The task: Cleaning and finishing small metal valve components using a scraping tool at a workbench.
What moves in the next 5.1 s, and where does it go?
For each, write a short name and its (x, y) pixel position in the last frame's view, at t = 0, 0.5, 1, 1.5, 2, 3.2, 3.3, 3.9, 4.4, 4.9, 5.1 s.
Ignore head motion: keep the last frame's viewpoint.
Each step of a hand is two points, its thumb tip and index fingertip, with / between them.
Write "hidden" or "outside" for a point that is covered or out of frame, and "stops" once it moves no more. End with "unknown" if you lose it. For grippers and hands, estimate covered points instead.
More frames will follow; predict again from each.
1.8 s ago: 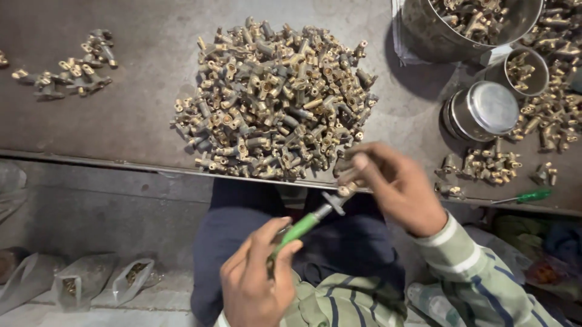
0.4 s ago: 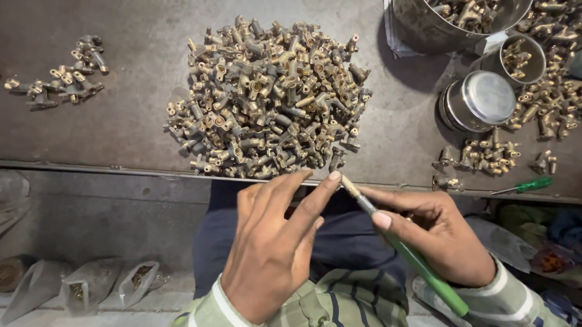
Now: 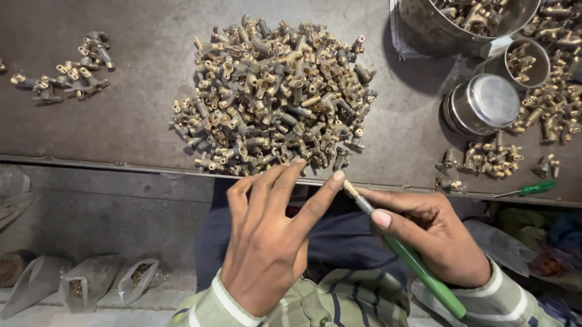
green-handled scraping tool: (411, 257) (331, 196) (319, 202) (311, 216) (315, 206) (309, 203) (304, 210) (286, 204) (300, 204) (332, 205) (309, 218)
brass valve fitting: hidden hidden (373, 168) (373, 182) (368, 169) (364, 175) (368, 175) hidden hidden hidden hidden
brass valve fitting: (356, 145) (356, 145) (356, 145) (356, 145) (356, 145) (356, 145) (356, 145) (356, 145) (375, 144) (369, 162) (346, 173)
left hand: (296, 226)/(338, 174) (327, 222)/(305, 183) (300, 216)/(303, 199) (294, 221)/(286, 196) (311, 218)/(306, 198) (294, 220)/(296, 203) (295, 214)/(287, 191) (283, 210)/(268, 188) (296, 209)/(283, 188) (320, 213)/(311, 188) (305, 227)/(293, 200)
right hand: (378, 217)/(356, 190) (363, 176)/(348, 167) (392, 166)/(373, 147) (392, 169)/(377, 148) (389, 167)/(376, 160) (383, 170)/(367, 168) (379, 183)/(368, 168) (484, 67)/(478, 73) (381, 154)/(378, 148) (371, 185)/(374, 170) (361, 197)/(359, 182)

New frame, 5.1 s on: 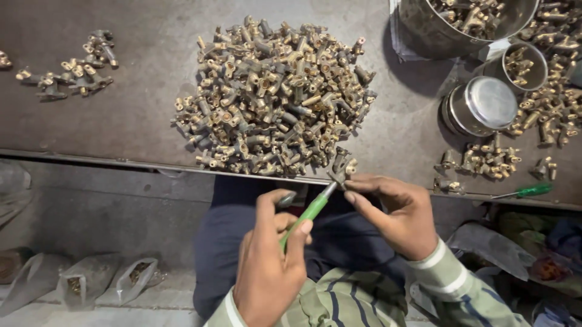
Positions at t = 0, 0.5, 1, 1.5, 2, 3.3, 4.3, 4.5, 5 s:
green-handled scraping tool: (307, 216) (315, 216) (355, 217) (410, 259) (411, 256) (308, 216) (318, 210) (322, 213) (315, 209)
brass valve fitting: (343, 171) (350, 178) hidden hidden hidden (374, 180) (373, 168) (395, 151) (373, 178)
left hand: (303, 225)/(292, 199) (304, 221)/(294, 197) (345, 229)/(317, 182) (323, 221)/(345, 175) (325, 227)/(351, 186) (293, 220)/(286, 191) (316, 215)/(307, 193) (315, 222)/(305, 198) (305, 218)/(298, 199)
right hand: (358, 196)/(357, 181) (360, 175)/(350, 159) (368, 195)/(351, 178) (381, 221)/(362, 196) (388, 213)/(360, 194) (391, 179)/(379, 156) (387, 168)/(374, 159) (408, 153)/(392, 145) (382, 179)/(369, 174)

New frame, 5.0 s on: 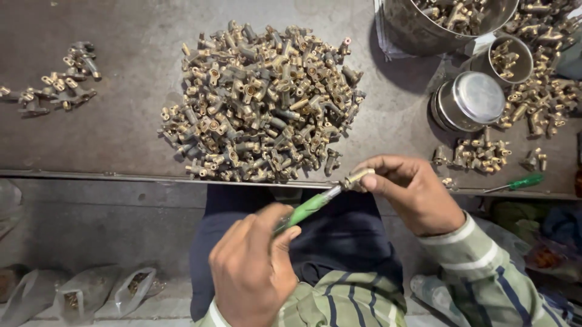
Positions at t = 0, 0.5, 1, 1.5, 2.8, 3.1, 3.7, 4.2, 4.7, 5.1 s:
green-handled scraping tool: (300, 213) (287, 209) (276, 211) (286, 202) (266, 228) (285, 233) (260, 218) (289, 224) (338, 230) (390, 265)
brass valve fitting: (332, 162) (332, 162) (327, 159) (365, 149) (319, 212) (328, 201) (288, 184) (370, 163) hidden hidden
left hand: (290, 222)/(281, 205) (283, 216)/(268, 188) (273, 219)/(255, 195) (283, 206)/(267, 183) (260, 232)/(242, 205) (280, 245)/(273, 216) (261, 229)/(250, 209) (282, 234)/(268, 203) (318, 238)/(302, 195) (308, 246)/(309, 193)
right hand: (368, 176)/(356, 171) (519, 49)/(494, 54) (333, 154)/(333, 144) (374, 148)/(366, 145) (328, 211)/(323, 204) (341, 196)/(329, 188) (358, 156)/(341, 151) (387, 150)/(368, 153) (349, 208)/(331, 199) (363, 232)/(342, 203)

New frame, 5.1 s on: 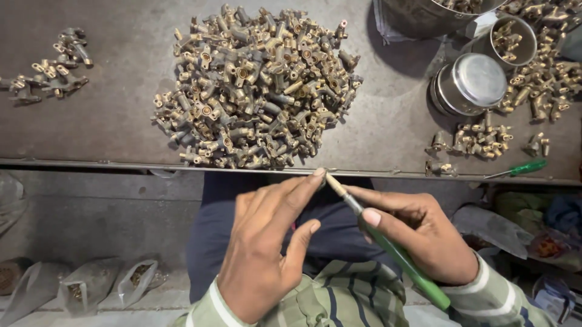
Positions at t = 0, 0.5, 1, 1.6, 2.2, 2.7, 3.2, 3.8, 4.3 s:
green-handled scraping tool: (396, 250) (401, 249) (310, 191) (310, 207) (307, 199) (303, 201) (313, 216) (314, 214) (301, 210)
brass valve fitting: hidden hidden hidden (372, 165) (360, 167) (356, 163) (362, 175) (379, 151) (358, 175)
left hand: (313, 227)/(315, 172) (310, 223)/(324, 174) (307, 214)/(290, 180) (292, 216)/(294, 190) (281, 224)/(285, 196) (282, 218)/(283, 202) (304, 219)/(295, 199) (301, 226)/(294, 199) (288, 222)/(286, 202)
right hand: (368, 217)/(347, 189) (376, 210)/(349, 190) (358, 174)/(342, 158) (380, 158)/(368, 142) (376, 160)/(361, 160) (374, 161)/(359, 159) (377, 164)/(365, 159) (392, 146)/(374, 141) (371, 169)/(356, 166)

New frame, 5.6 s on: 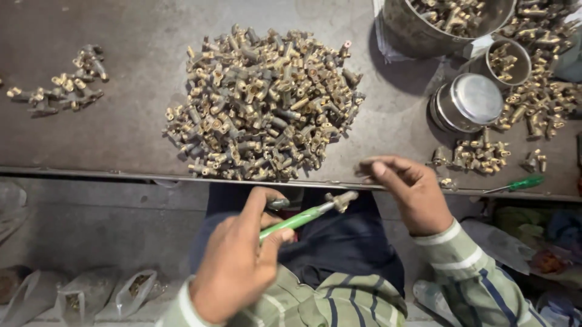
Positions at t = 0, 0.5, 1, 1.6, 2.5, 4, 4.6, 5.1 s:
green-handled scraping tool: (291, 223) (363, 148) (303, 192) (304, 202) (309, 214) (389, 247) (310, 210) (304, 214)
brass valve fitting: hidden (355, 125) (360, 148) (341, 164) (378, 149) hidden (385, 159) (364, 172)
left hand: (285, 224)/(278, 194) (345, 161)/(338, 119) (294, 205)/(287, 181) (298, 221)/(292, 187) (297, 221)/(290, 194) (329, 236)/(325, 181) (293, 223)/(286, 203) (288, 221)/(282, 196)
right hand: (376, 171)/(365, 167) (349, 134)/(358, 115) (372, 152)/(367, 144) (349, 176)/(346, 162) (374, 153)/(361, 139) (372, 206)/(348, 189) (404, 147)/(384, 143) (379, 169)/(362, 150)

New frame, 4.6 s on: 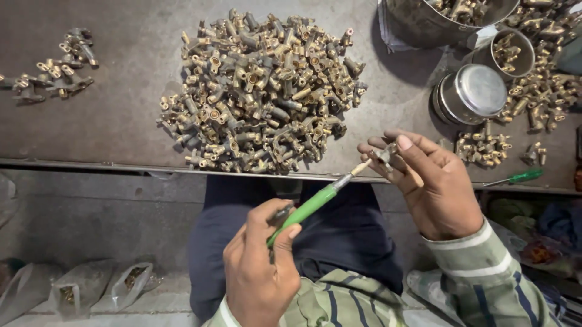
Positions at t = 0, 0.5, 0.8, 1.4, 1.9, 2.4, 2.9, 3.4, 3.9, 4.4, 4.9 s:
green-handled scraping tool: (309, 208) (303, 213) (298, 218) (311, 209) (312, 218) (307, 207) (304, 219) (303, 227) (298, 211) (280, 210) (348, 158)
brass valve fitting: (385, 155) (364, 168) (357, 182) (358, 168) (373, 157) (356, 172) (417, 131) (364, 185) (354, 176) (330, 194) hidden
left hand: (292, 222)/(284, 201) (286, 220)/(280, 194) (278, 224)/(272, 198) (303, 221)/(293, 198) (306, 227)/(296, 203) (296, 223)/(293, 207) (294, 226)/(282, 202) (297, 231)/(282, 207) (288, 227)/(279, 208) (276, 213)/(276, 178) (337, 171)/(328, 131)
right hand: (404, 143)/(383, 138) (379, 166)/(361, 146) (370, 173)/(358, 150) (370, 167)/(359, 157) (388, 152)/(376, 143) (380, 159)/(358, 158) (425, 141)/(409, 124) (377, 187)/(362, 158) (366, 181)/(353, 168) (391, 159)/(375, 156) (381, 152)/(374, 147)

